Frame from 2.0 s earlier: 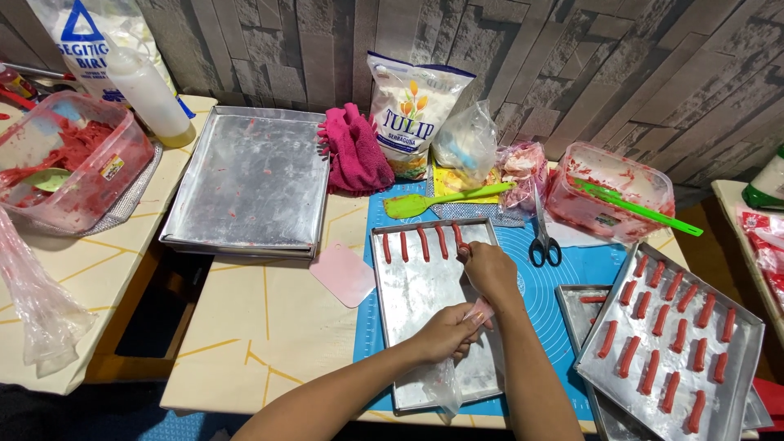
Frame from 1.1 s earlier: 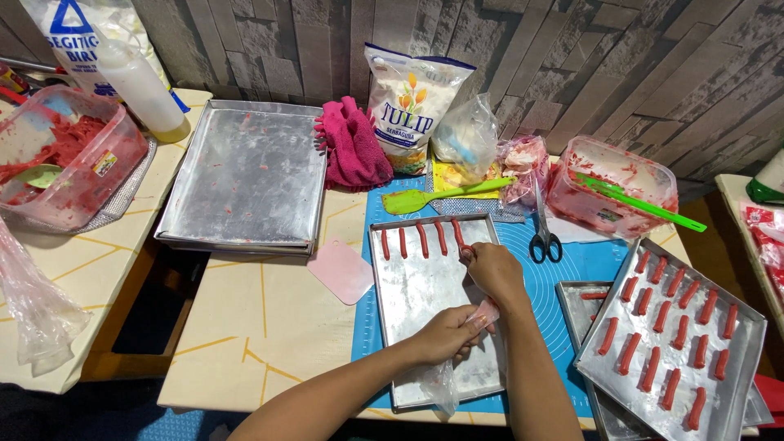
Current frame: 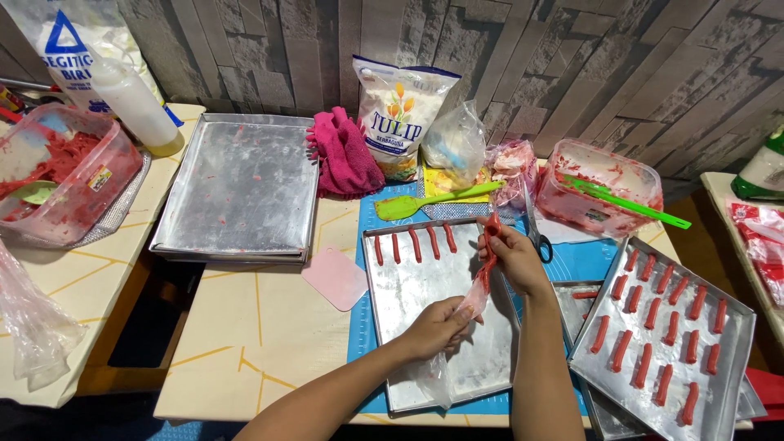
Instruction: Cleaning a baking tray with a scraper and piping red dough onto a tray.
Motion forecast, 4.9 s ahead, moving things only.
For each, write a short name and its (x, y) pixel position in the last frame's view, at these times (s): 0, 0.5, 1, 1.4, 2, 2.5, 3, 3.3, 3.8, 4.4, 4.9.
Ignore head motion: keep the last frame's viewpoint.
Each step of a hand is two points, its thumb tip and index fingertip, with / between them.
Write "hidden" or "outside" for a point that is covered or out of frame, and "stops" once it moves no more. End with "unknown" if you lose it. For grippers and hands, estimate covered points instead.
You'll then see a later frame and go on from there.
clear piping bag with red dough: (477, 292) (487, 297) (480, 303) (482, 304) (480, 306) (481, 305) (483, 308) (486, 309) stops
left hand: (470, 308)/(480, 322) (471, 309)/(474, 323) (474, 313)/(475, 328) (475, 322)/(481, 324) stops
right hand: (489, 239)/(479, 219) (491, 233)/(484, 236) (481, 241)/(481, 242) (478, 240)/(486, 242) (483, 246)/(482, 244) (483, 249)/(481, 246) (484, 254)/(480, 248) (482, 255)/(480, 250) (474, 249)/(480, 258) (481, 254)/(480, 255) (480, 255)/(479, 255)

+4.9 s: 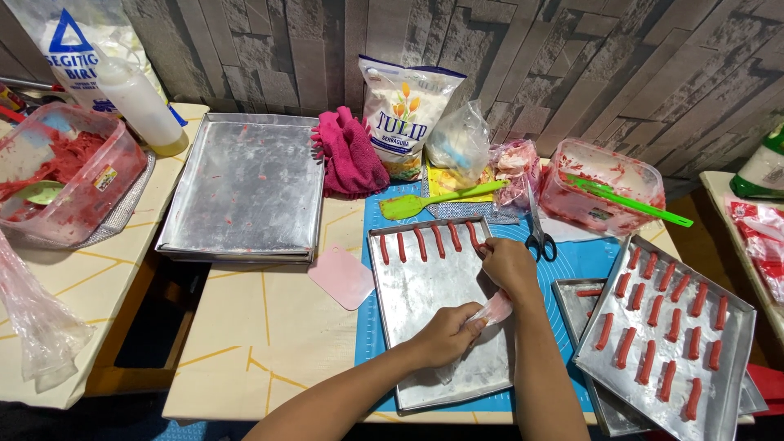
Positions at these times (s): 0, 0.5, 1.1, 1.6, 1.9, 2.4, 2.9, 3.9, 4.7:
clear piping bag with red dough: (496, 307) (503, 303) (485, 290) (452, 279) (442, 267) (446, 263) (443, 260) (443, 269) (465, 271)
left hand: (482, 321)/(488, 327) (481, 321)/(484, 333) (455, 317)/(478, 293) (448, 287)/(453, 295) (426, 275)/(439, 285) (429, 275)/(442, 284) (427, 260)/(447, 275) (446, 275)/(435, 296) (454, 290)/(453, 311)
right hand: (486, 252)/(485, 254) (506, 234)/(501, 241) (519, 227)/(505, 231) (486, 228)/(470, 218) (461, 246)/(450, 221) (465, 247)/(448, 225) (451, 262)/(439, 236) (446, 279)/(436, 248) (465, 283)/(461, 257)

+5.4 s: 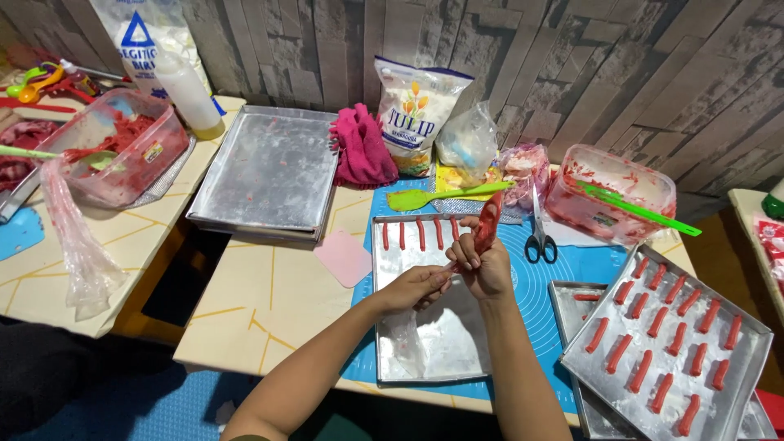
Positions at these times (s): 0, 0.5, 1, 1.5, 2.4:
left hand: (445, 271)/(442, 290) (447, 276)/(442, 296) (446, 279)/(445, 301) (451, 284)/(455, 307) (457, 291)/(460, 309)
right hand: (465, 248)/(463, 220) (477, 263)/(467, 211) (476, 259)/(465, 208) (473, 255)/(466, 215) (495, 237)/(492, 202)

